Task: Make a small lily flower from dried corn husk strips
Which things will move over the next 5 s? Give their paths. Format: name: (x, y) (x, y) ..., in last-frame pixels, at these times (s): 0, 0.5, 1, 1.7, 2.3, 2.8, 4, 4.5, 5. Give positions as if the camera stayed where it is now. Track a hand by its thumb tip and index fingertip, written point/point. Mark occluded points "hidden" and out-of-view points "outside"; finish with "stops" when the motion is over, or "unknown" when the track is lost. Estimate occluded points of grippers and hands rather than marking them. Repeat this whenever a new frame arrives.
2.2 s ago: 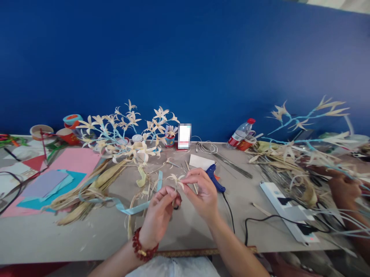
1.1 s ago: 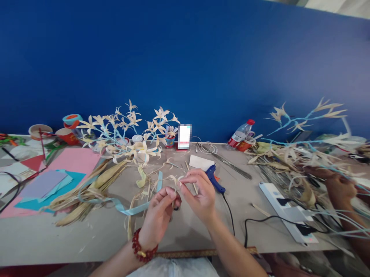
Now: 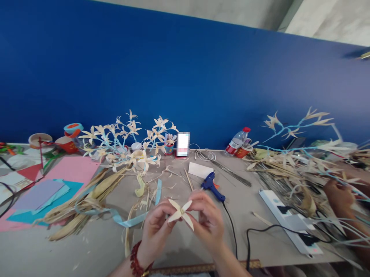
small corn husk lily flower: (181, 212) (181, 214) (182, 216) (183, 215) (171, 194) (174, 199) (168, 198) stops
left hand: (177, 215)/(178, 222) (177, 217)/(179, 224) (177, 218)/(180, 225) (177, 218)/(180, 224) (174, 205)/(173, 205) (176, 207)/(176, 211) (170, 205)/(171, 215) stops
right hand: (186, 213)/(185, 213) (187, 215)/(186, 215) (188, 216)/(186, 216) (188, 215)/(187, 216) (185, 209)/(183, 212) (178, 214)/(179, 219) (216, 187)/(215, 182) (218, 190)/(216, 182) (219, 192)/(213, 181)

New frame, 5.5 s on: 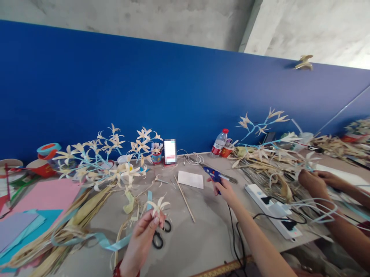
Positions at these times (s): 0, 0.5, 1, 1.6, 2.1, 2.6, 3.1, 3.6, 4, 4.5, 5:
small corn husk lily flower: (158, 208) (164, 198) (163, 199) (162, 200) (162, 200) (161, 200) (161, 200) (159, 200) (150, 211) (139, 218) (134, 214)
blue hot glue gun: (215, 176) (213, 214) (195, 225) (193, 227) (192, 227) (192, 229) (190, 230) (193, 214) (200, 190) stops
single corn husk petal: hidden hidden hidden hidden hidden hidden hidden hidden (161, 181) (161, 181) (162, 190)
left hand: (159, 215)/(161, 223) (164, 209)/(164, 215) (164, 210)/(165, 216) (163, 211)/(164, 217) (162, 211)/(163, 216) (162, 211)/(163, 216) (161, 212)/(162, 215) (160, 211)/(161, 220) (152, 222)/(152, 233) (142, 231)/(142, 240) (139, 226)/(138, 234)
right hand: (213, 181)/(208, 181) (207, 222)/(201, 219) (194, 233)/(193, 228) (197, 234)/(193, 230) (196, 234)/(192, 230) (196, 238)/(193, 232) (195, 238)/(192, 234) (198, 219)/(194, 214) (205, 194)/(205, 190) (173, 186)/(170, 185) (167, 189)/(163, 187)

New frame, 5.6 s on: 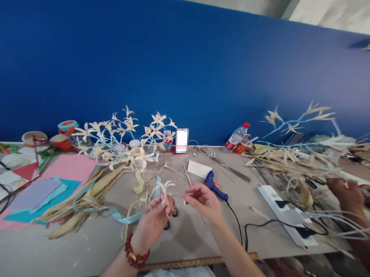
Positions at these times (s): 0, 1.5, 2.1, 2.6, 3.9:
small corn husk lily flower: (164, 188) (178, 192) (178, 198) (181, 211) (185, 220)
single corn husk petal: (185, 199) (183, 189) (186, 196) (192, 211) hidden
left hand: (167, 200)/(168, 208) (179, 206)/(180, 212) (179, 209)/(178, 213) (178, 216)/(181, 222) (177, 220)/(183, 226)
right hand: (187, 198)/(189, 193) (188, 198)/(184, 199) (188, 201)/(191, 195) (186, 215)/(186, 216) (190, 223)/(186, 219)

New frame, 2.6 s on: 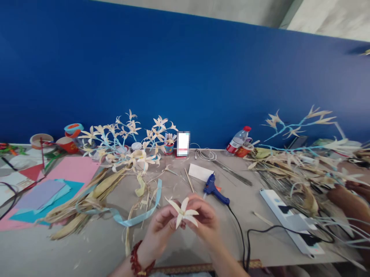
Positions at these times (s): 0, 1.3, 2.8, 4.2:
small corn husk lily flower: (182, 213) (185, 222) (185, 221) (168, 201)
left hand: (178, 219)/(181, 224) (177, 222)/(183, 228) (178, 221)/(182, 226) (162, 205)/(164, 208)
right hand: (186, 217)/(186, 218) (190, 225)/(186, 221) (190, 226)/(186, 221) (218, 193)/(218, 206)

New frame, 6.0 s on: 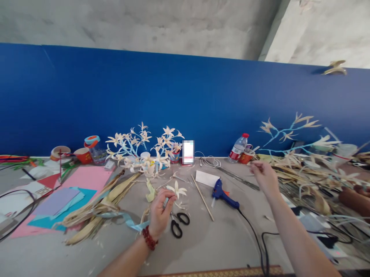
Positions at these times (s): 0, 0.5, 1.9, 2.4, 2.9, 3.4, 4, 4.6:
blue hot glue gun: (221, 193) (221, 193) (219, 191) (219, 190) (234, 188) (245, 189) (208, 207) (201, 210)
white folded card: (207, 179) (207, 179) (207, 179) (207, 179) (217, 178) (221, 179) (217, 177) (217, 177)
right hand: (252, 164)/(252, 166) (249, 170)/(244, 163) (223, 198)/(221, 191) (224, 197)/(221, 188) (240, 196)/(237, 188) (243, 189)/(241, 187) (203, 215)/(201, 213) (197, 216)/(198, 214)

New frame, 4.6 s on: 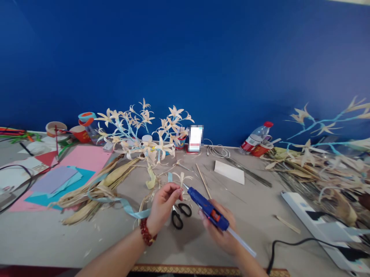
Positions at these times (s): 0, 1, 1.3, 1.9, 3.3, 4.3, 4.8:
small corn husk lily flower: (182, 178) (182, 179) (182, 179) (181, 179) (181, 180) (163, 192) (169, 199)
blue hot glue gun: (208, 209) (206, 209) (206, 209) (206, 211) (219, 193) (241, 191) (241, 191)
light blue ribbon: (142, 215) (142, 215) (142, 215) (142, 215) (142, 215) (142, 215) (161, 224)
left hand: (180, 189)/(181, 191) (180, 189)/(181, 192) (180, 189)/(181, 192) (180, 189)/(181, 193) (180, 191)/(181, 194) (160, 206)/(163, 208) (165, 211)/(166, 214)
right hand: (203, 215)/(204, 212) (203, 214)/(204, 211) (203, 215)/(204, 212) (203, 217)/(205, 215) (223, 201)/(220, 195) (178, 177)/(176, 175) (190, 180)/(182, 178)

